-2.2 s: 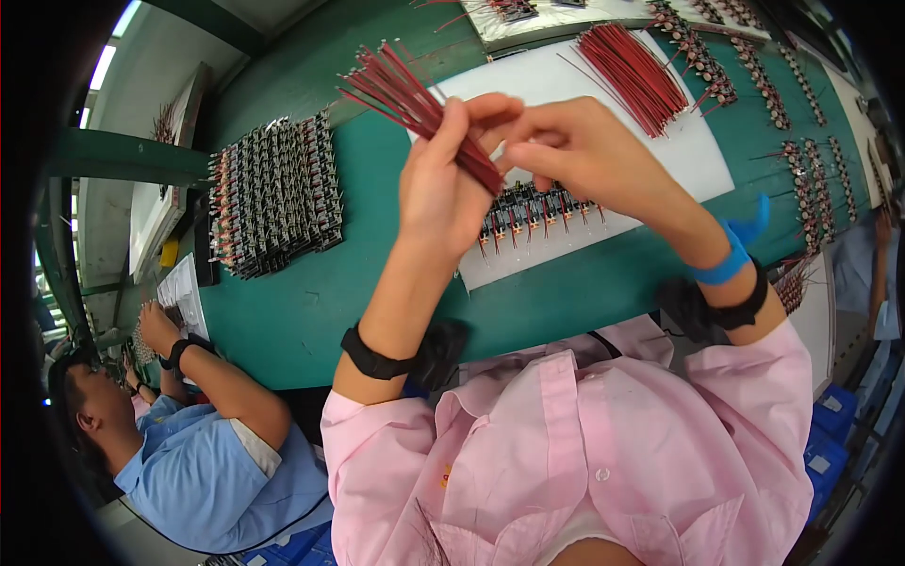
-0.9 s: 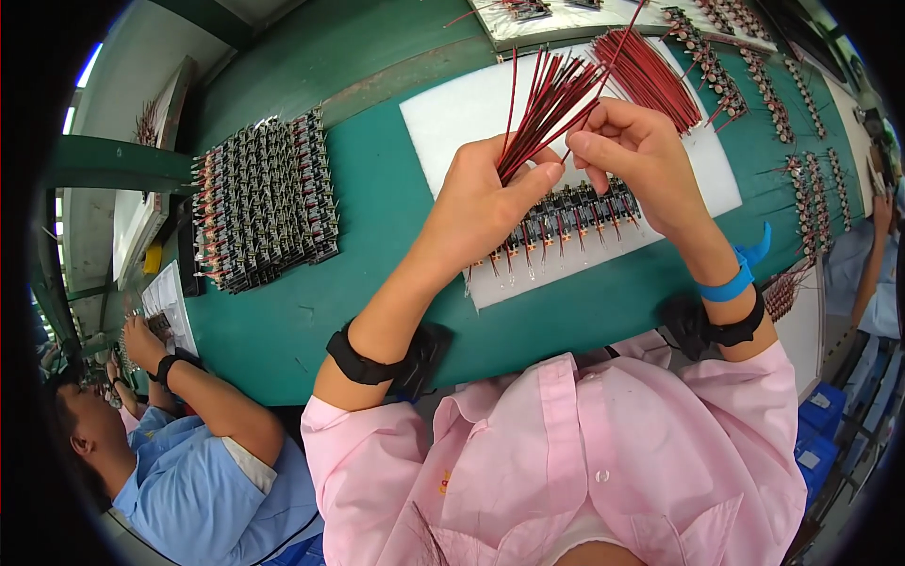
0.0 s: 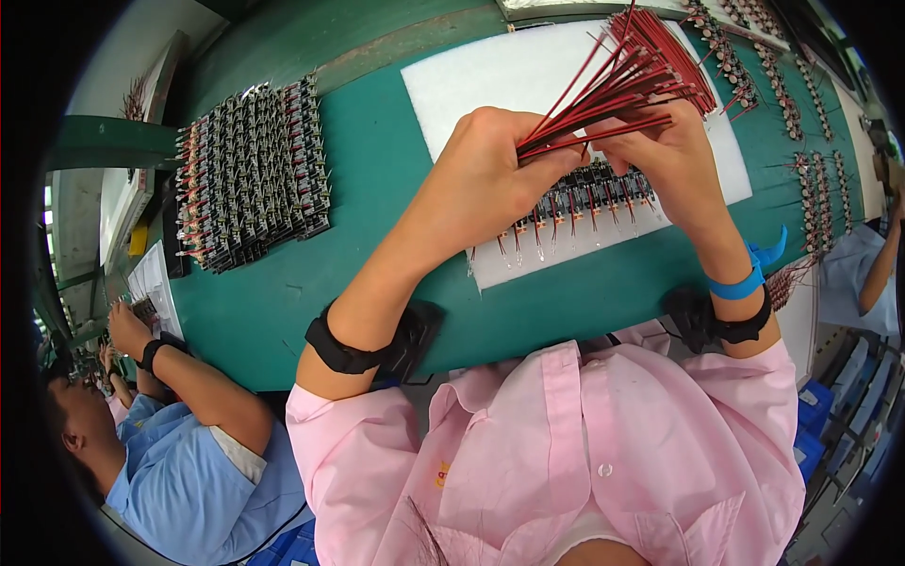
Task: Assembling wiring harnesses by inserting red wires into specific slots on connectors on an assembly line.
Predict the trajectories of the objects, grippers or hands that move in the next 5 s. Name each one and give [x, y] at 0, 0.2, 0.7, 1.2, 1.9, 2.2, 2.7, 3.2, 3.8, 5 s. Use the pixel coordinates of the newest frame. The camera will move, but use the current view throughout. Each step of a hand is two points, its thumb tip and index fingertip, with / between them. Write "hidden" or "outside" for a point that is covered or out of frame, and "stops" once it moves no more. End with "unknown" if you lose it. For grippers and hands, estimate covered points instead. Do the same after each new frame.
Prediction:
bundle of red and black wires: [588, 108] [582, 110] [528, 102] [474, 103] [466, 107] [462, 107] [471, 98] [502, 73] [530, 63] [588, 84]
single red and black wire: [617, 59] [607, 62] [586, 90] [670, 89] [675, 101] [675, 105] [667, 249] [678, 243] stops
left hand: [574, 156]/[576, 145] [569, 158]/[571, 146] [532, 164]/[518, 167] [505, 161]/[489, 168] [499, 162]/[486, 170] [500, 162]/[485, 169] [497, 100]/[526, 130] [532, 55]/[576, 68] [567, 86]/[569, 112] [596, 130]/[593, 127]
right hand: [599, 133]/[584, 123] [591, 139]/[578, 127] [569, 142]/[573, 140] [640, 144]/[644, 146] [637, 149]/[641, 147] [636, 153]/[640, 147] [658, 166]/[652, 153] [562, 116]/[573, 127] [592, 79]/[597, 92] [602, 110]/[606, 122]

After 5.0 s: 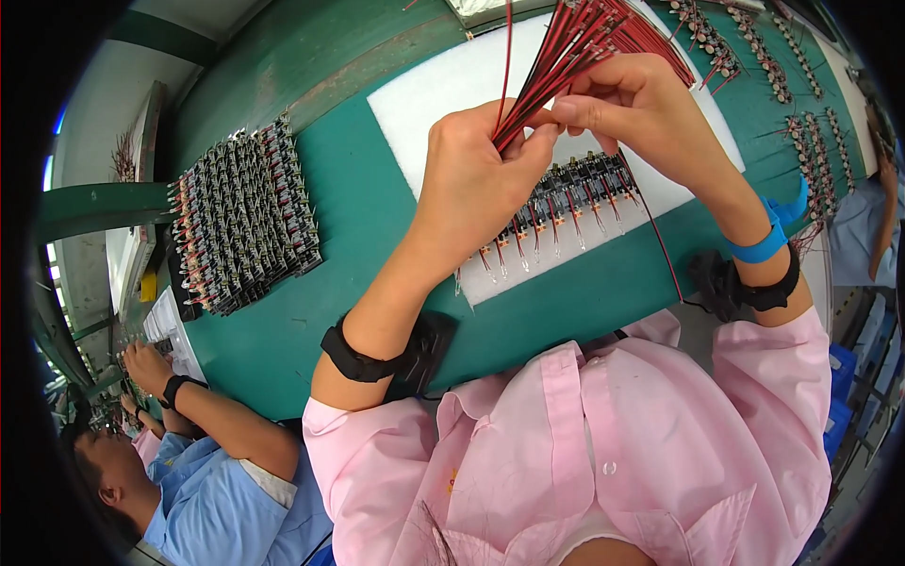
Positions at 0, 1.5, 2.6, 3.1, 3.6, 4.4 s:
bundle of red and black wires: [543, 82] [559, 90] [566, 94] [501, 76] [505, 80] [484, 71]
single red and black wire: hidden [614, 96] [615, 109] [649, 114] [641, 146] [663, 222]
left hand: [557, 130]/[556, 127] [563, 143]/[550, 138] [569, 147]/[556, 142] [552, 112]/[543, 113] [563, 109]/[546, 108] [524, 86]/[545, 106]
right hand: [560, 109]/[568, 119] [610, 144]/[616, 137] [608, 145]/[614, 139] [616, 147]/[618, 141] [617, 143]/[618, 137] [634, 160]/[626, 151]

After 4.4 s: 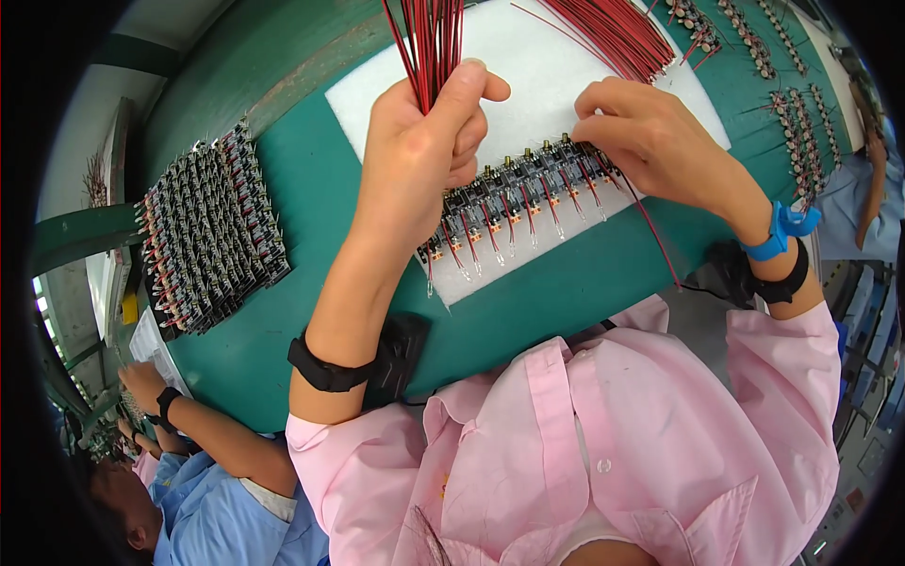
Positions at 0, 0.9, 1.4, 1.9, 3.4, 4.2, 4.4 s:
bundle of red and black wires: [434, 59] [376, 82] [458, 49] [523, 59] hidden [516, 57] [513, 59]
single red and black wire: hidden [443, 21] [500, 11] [549, 52] [565, 68] [560, 76] [556, 80]
left hand: [477, 71]/[502, 91] [398, 57]/[447, 59] [503, 89]/[504, 109] [522, 121]/[506, 123] unknown
right hand: [602, 143]/[593, 134] [484, 82]/[499, 96] [503, 66]/[521, 75] [542, 109]/[550, 106] [562, 129]/[568, 123] stops

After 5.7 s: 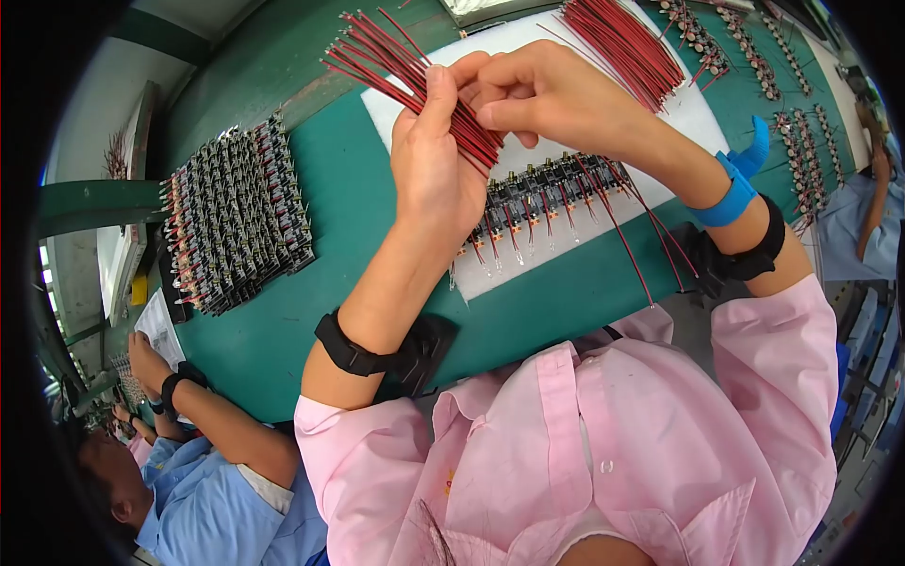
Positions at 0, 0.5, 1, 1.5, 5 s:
bundle of red and black wires: [421, 93] [419, 94] [468, 59] [509, 69] hidden
single red and black wire: hidden hidden [518, 38] [534, 63] [536, 97]
left hand: [428, 64]/[488, 60] [439, 65]/[493, 64] [516, 94]/[522, 116] [536, 115]/[522, 122] unknown
right hand: [485, 118]/[492, 123] [491, 112]/[502, 115] [522, 65]/[528, 79] [542, 100]/[555, 104] [563, 154]/[573, 144]

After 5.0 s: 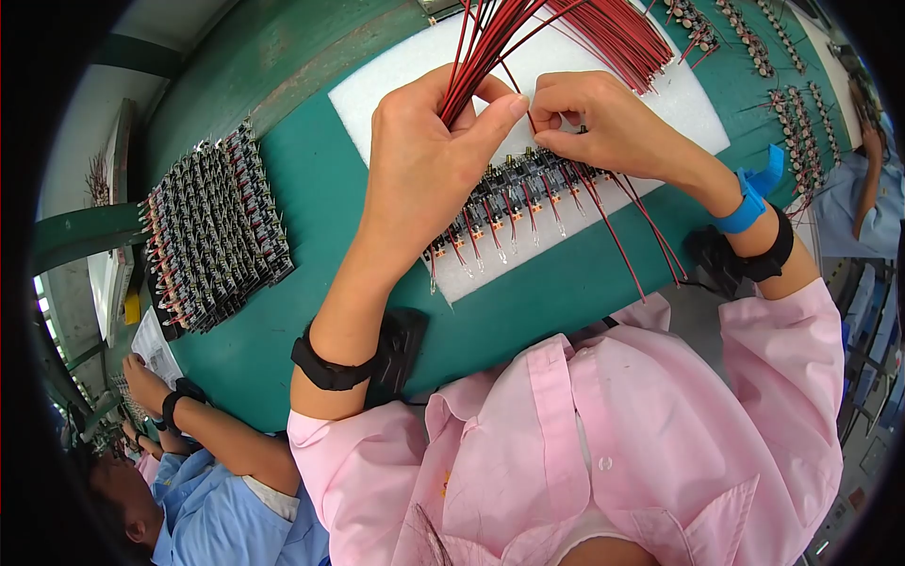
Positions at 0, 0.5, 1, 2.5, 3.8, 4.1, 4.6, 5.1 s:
bundle of red and black wires: hidden [482, 57] hidden [381, 83] [469, 53] [464, 54] [442, 49] [448, 50]
single red and black wire: [513, 79] [516, 74] [513, 79] [573, 233] stops
single red and black wire: hidden hidden hidden hidden [502, 49] [509, 63] [489, 80] [491, 81]
right hand: [547, 139]/[558, 129] [543, 138]/[553, 129] [545, 141]/[556, 132] [441, 100]/[444, 106] [507, 84]/[512, 83] [527, 117]/[536, 113] [522, 143]/[531, 137] [526, 143]/[533, 135]

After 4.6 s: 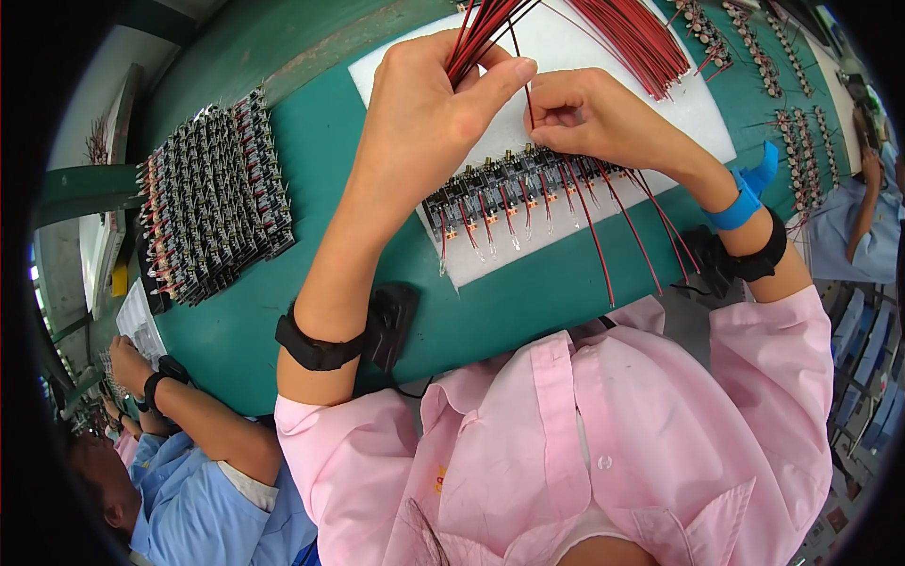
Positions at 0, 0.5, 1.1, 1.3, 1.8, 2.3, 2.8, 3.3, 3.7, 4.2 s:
bundle of red and black wires: [481, 31] [487, 33] [329, 32] [380, 48] [404, 51] [391, 25] [475, 21] [487, 27] [413, 20] [360, 40]
single red and black wire: [522, 68] [524, 70] [586, 233] [574, 227] stops
single red and black wire: hidden hidden hidden hidden hidden [454, 40] [502, 8] [528, 23] [496, 58] [486, 60]
left hand: [527, 70]/[501, 81] [532, 76]/[505, 86] outside/[420, 20] [396, 11]/[451, 26] [419, 12]/[490, 18] [408, 8]/[461, 32] [512, 59]/[502, 74] [517, 70]/[498, 87] [465, 8]/[426, 82] [410, 27]/[395, 94]
right hand: [542, 135]/[552, 130] [546, 136]/[554, 129] [561, 156]/[554, 144] [561, 147]/[556, 139] [462, 76]/[481, 85] [484, 55]/[495, 72] [512, 27]/[514, 37] [530, 61]/[537, 67] [533, 142]/[542, 137] [520, 141]/[527, 139]

